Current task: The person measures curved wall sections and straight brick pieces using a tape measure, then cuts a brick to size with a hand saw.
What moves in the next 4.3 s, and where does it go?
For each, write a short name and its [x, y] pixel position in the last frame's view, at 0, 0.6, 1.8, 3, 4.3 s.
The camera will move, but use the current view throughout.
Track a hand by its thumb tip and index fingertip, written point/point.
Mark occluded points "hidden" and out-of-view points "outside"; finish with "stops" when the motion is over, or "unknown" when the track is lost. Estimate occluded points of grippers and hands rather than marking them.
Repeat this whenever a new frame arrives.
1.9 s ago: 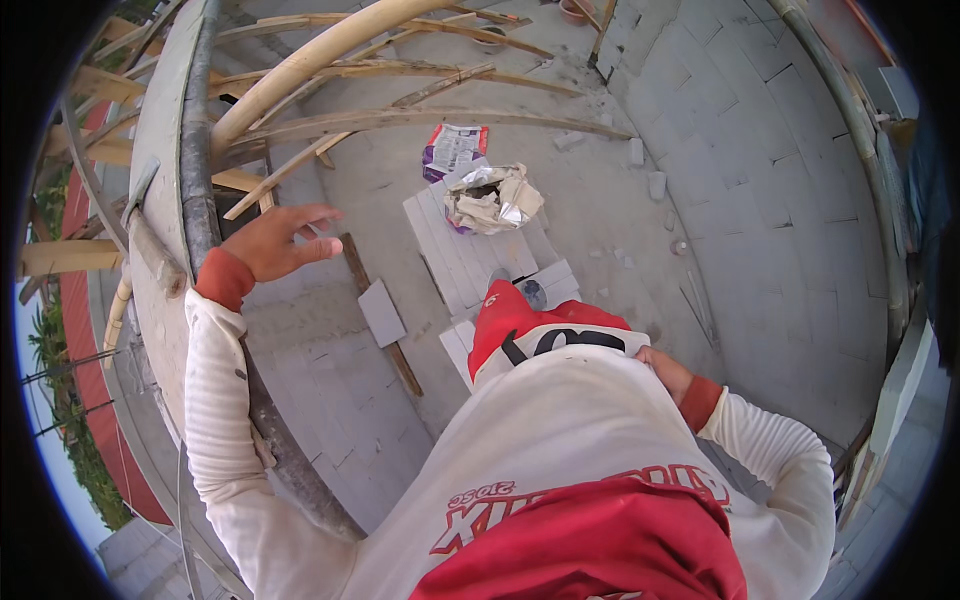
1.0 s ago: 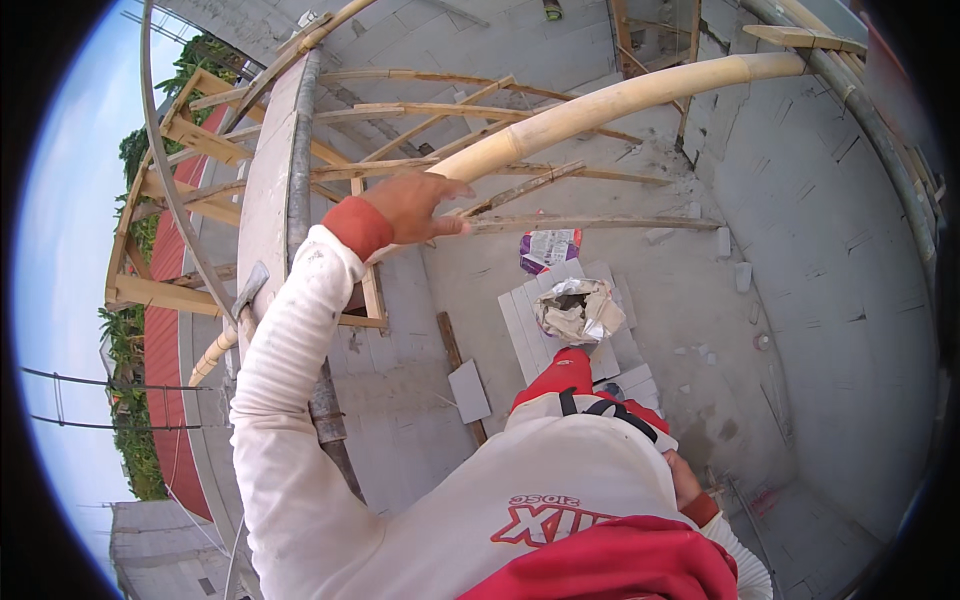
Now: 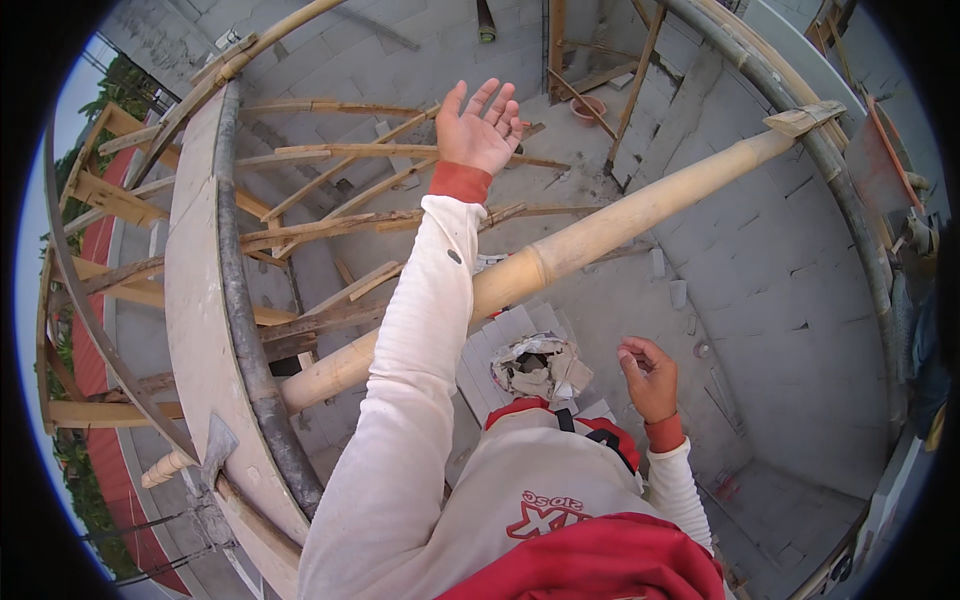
left hand: [465, 84]/[492, 83] [379, 78]/[413, 48] [422, 23]/[449, 11] [577, 175]/[564, 195] [585, 190]/[570, 207]
right hand: [624, 357]/[627, 339] [527, 139]/[534, 105] [632, 294]/[623, 275] [630, 475]/[626, 475] [613, 481]/[591, 484]

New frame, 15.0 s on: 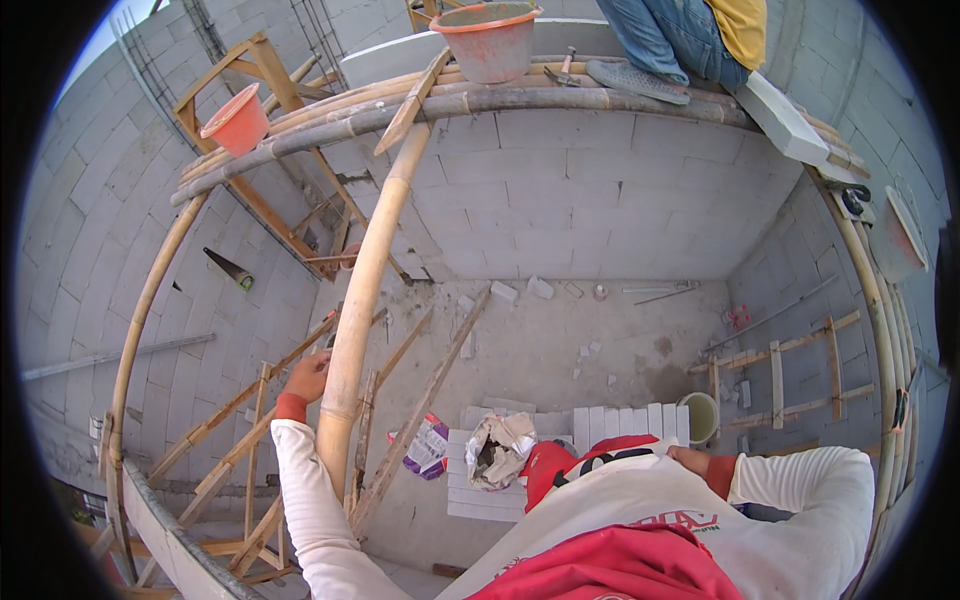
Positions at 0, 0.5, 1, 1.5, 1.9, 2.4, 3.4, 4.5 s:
left hand: [334, 363]/[339, 356] [329, 363]/[332, 357] [319, 364]/[323, 359] [306, 346]/[309, 348] [306, 348]/[310, 350] [301, 344]/[305, 345] [668, 242]/[664, 223] [856, 223]/[861, 201]

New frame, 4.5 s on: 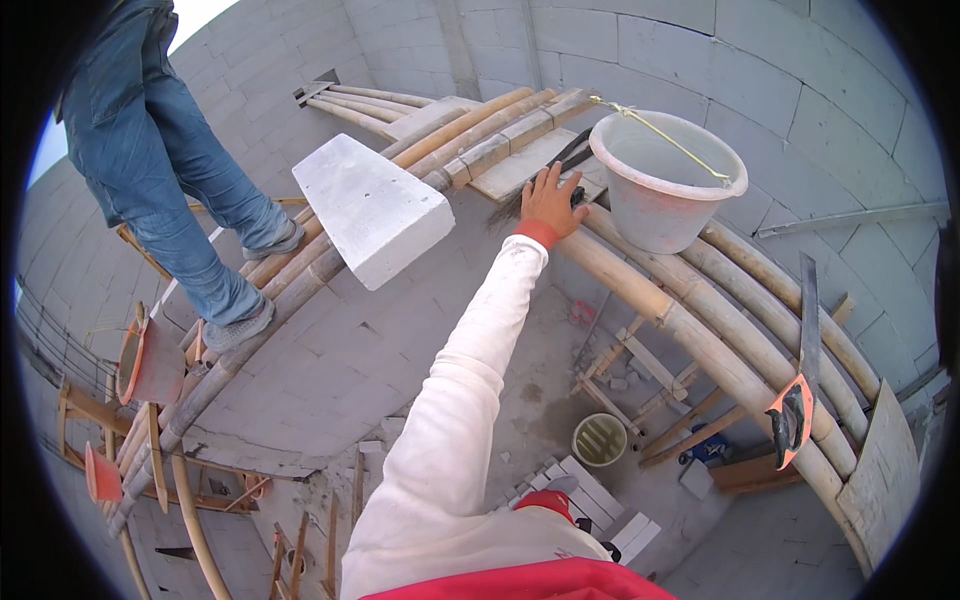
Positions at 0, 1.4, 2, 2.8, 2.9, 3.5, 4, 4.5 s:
black tape measure with green blade: [570, 193] [579, 467] [554, 539] [441, 413] [413, 380] [270, 296] [251, 284] [250, 273]
left hand: [585, 210]/[578, 172] [591, 439]/[599, 459] [578, 552]/[556, 545] [457, 416]/[458, 417] [427, 378]/[426, 376] [267, 281]/[262, 282] [246, 261]/[241, 267] [253, 256]/[246, 259]
right hand: [631, 562]/[627, 563] [633, 470]/[622, 474] [575, 542]/[571, 541] [464, 412]/[467, 408] [451, 377]/[454, 373] [411, 170]/[409, 168] [399, 142]/[398, 138] [403, 139]/[402, 134]

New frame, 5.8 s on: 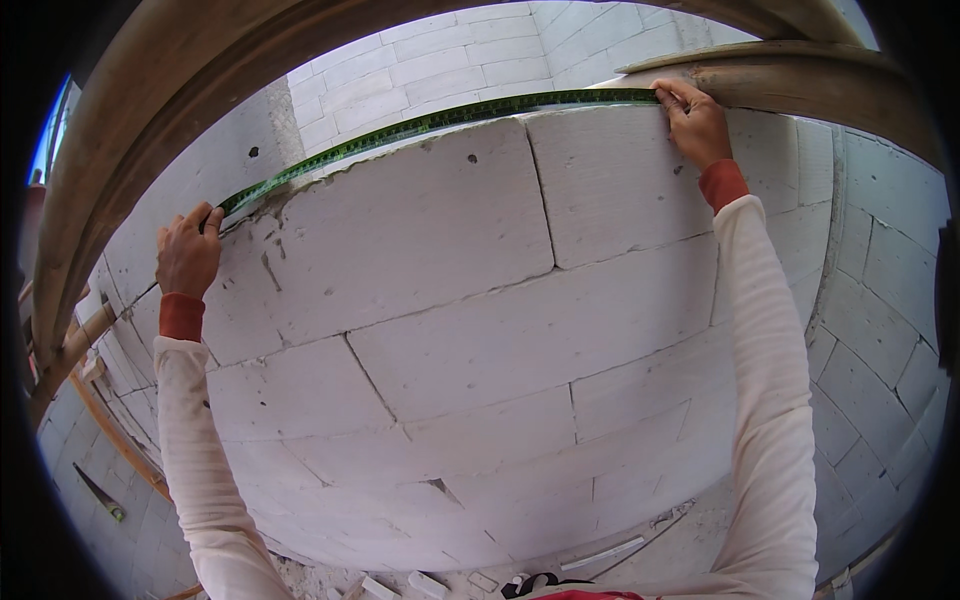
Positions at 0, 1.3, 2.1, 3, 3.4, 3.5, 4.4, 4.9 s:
black tape measure with green blade: [207, 232] [191, 232] [187, 230] outside hidden hidden hidden hidden
left hand: [214, 210]/[207, 216] [208, 213]/[204, 216] [203, 211]/[199, 215] outside unknown
right hand: [657, 90]/[654, 85] [652, 85]/[645, 82] [658, 82]/[648, 76] [383, 504]/[380, 500] outside outside unknown

